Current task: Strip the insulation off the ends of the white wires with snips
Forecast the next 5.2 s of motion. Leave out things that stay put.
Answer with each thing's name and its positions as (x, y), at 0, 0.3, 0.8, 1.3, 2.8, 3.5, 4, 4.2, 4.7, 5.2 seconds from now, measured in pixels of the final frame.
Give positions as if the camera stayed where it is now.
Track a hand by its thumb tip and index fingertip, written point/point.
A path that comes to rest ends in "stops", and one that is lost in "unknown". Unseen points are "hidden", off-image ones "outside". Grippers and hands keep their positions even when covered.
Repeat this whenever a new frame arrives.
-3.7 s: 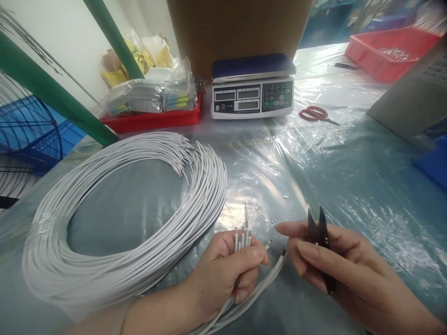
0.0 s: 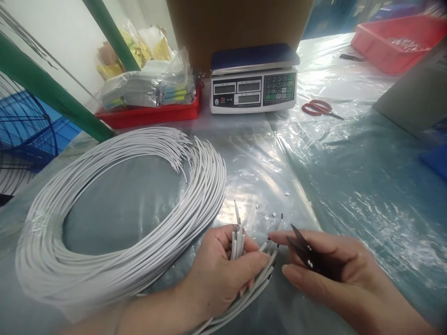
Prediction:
black thread snips: (311, 256) (307, 251) (307, 250) (305, 253) (312, 256) (309, 257) (309, 264) (307, 258) (291, 244) (282, 253)
left hand: (272, 257)/(253, 260) (271, 260)/(255, 263) (273, 247)/(276, 271) (269, 259)/(256, 275) (270, 247)/(271, 274) (271, 261)/(260, 286) (271, 261)/(257, 284) (274, 258)/(258, 287) (270, 249)/(256, 276) (265, 248)/(254, 274)
right hand: (278, 265)/(270, 237) (276, 269)/(269, 240) (278, 257)/(269, 241) (277, 264)/(272, 244) (279, 270)/(274, 248) (278, 269)/(273, 242) (278, 284)/(265, 250) (277, 272)/(269, 243) (278, 243)/(298, 283) (289, 236)/(278, 293)

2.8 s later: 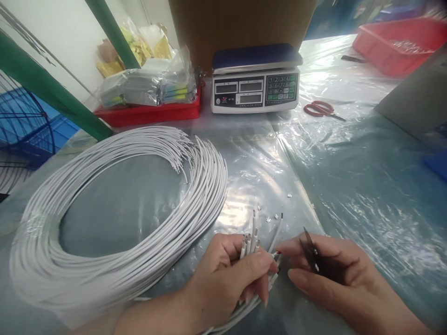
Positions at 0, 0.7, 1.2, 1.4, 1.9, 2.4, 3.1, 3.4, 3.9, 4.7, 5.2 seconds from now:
black thread snips: (318, 262) (315, 262) (315, 269) (313, 264) (295, 248) (287, 259) (282, 262) (278, 260) (289, 256) (312, 249) (314, 249)
small bunch of white wires: (248, 274) (246, 273) (245, 272) (246, 273) (243, 271) (239, 267) (241, 268) (242, 268) (235, 266) (247, 274) (252, 274)
left hand: (273, 251)/(274, 279) (275, 266)/(263, 292) (275, 265)/(261, 289) (278, 263)/(262, 293) (274, 254)/(259, 281) (269, 252)/(257, 279) (271, 252)/(272, 279) (272, 252)/(262, 274) (265, 244)/(256, 270) (272, 255)/(260, 282) (283, 259)/(273, 285)
right hand: (283, 275)/(278, 252) (282, 275)/(277, 246) (282, 290)/(269, 255) (281, 278)/(273, 248) (282, 247)/(302, 289) (294, 242)/(283, 301) (298, 250)/(280, 306) (274, 254)/(253, 256) (278, 265)/(261, 264) (269, 246)/(292, 280) (277, 255)/(294, 273)

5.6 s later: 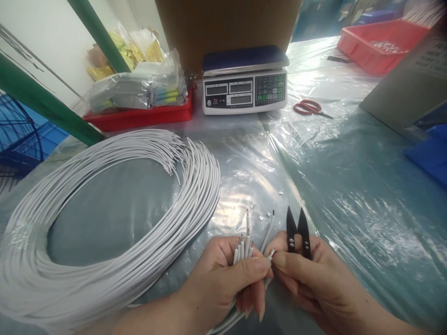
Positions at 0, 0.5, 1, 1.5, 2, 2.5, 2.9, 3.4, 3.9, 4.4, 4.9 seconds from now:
black thread snips: (300, 246) (302, 246) (302, 245) (299, 240) (305, 247) (317, 258) (325, 254) (319, 265) (315, 257) (307, 247) (308, 247)
left hand: (271, 253)/(268, 278) (284, 273)/(258, 267) (273, 253)/(262, 267) (272, 253)/(265, 278) (279, 266)/(271, 272) (279, 272)/(274, 288) (273, 248)/(260, 260) (273, 254)/(258, 275) (267, 251)/(263, 274) (267, 254)/(265, 281) (271, 257)/(272, 282)
right hand: (265, 251)/(277, 269) (266, 249)/(279, 268) (267, 245)/(281, 268) (266, 238)/(278, 258) (271, 241)/(280, 270) (274, 258)/(262, 243) (276, 250)/(270, 238) (274, 261)/(268, 279) (272, 256)/(266, 245) (271, 246)/(267, 255) (271, 247)/(277, 272)

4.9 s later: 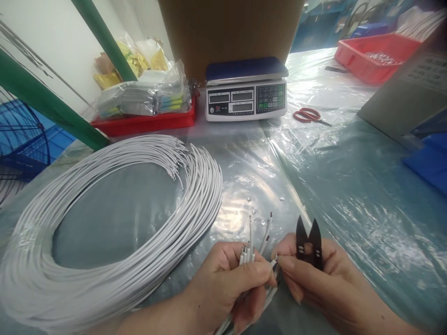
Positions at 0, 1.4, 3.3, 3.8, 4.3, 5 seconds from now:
black thread snips: (309, 252) (307, 257) hidden hidden (333, 278) (322, 324)
small bunch of white wires: (247, 279) (244, 279) (237, 273) (230, 271) (245, 279) (254, 292)
left hand: (274, 262)/(275, 288) (275, 265)/(261, 287) (265, 256)/(249, 272) (259, 251)/(244, 267) (283, 291)/(265, 305) (289, 320)/(267, 327)

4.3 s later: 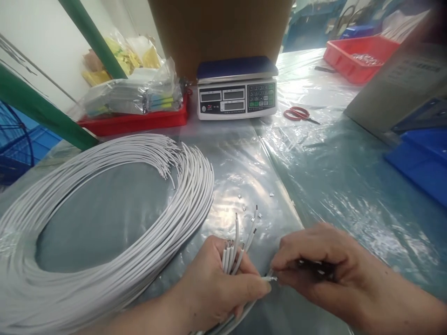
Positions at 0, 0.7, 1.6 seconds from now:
black thread snips: (316, 268) (306, 312) (303, 275)
small bunch of white wires: (233, 274) (242, 286) (232, 280)
left hand: (269, 284)/(252, 298) (275, 311)/(253, 318) (279, 302)/(253, 308)
right hand: (294, 277)/(280, 287) (311, 315)/(293, 327) (278, 289)/(293, 302)

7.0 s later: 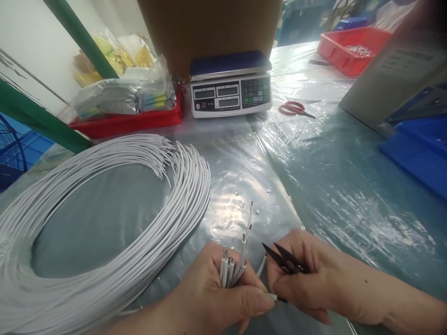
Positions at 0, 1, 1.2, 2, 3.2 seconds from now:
black thread snips: (288, 262) (276, 244) (282, 244) (294, 204) hidden
small bunch of white wires: (231, 284) (222, 274) (220, 268) (221, 260) (223, 276)
left hand: (279, 302)/(255, 319) (253, 261)/(234, 298) (248, 252)/(238, 288) (241, 241)/(249, 267) (254, 273)/(245, 281)
right hand: (275, 292)/(289, 306) (260, 267)/(275, 283) (265, 258)/(275, 275) (265, 202)/(273, 225) (294, 325)/(291, 327)

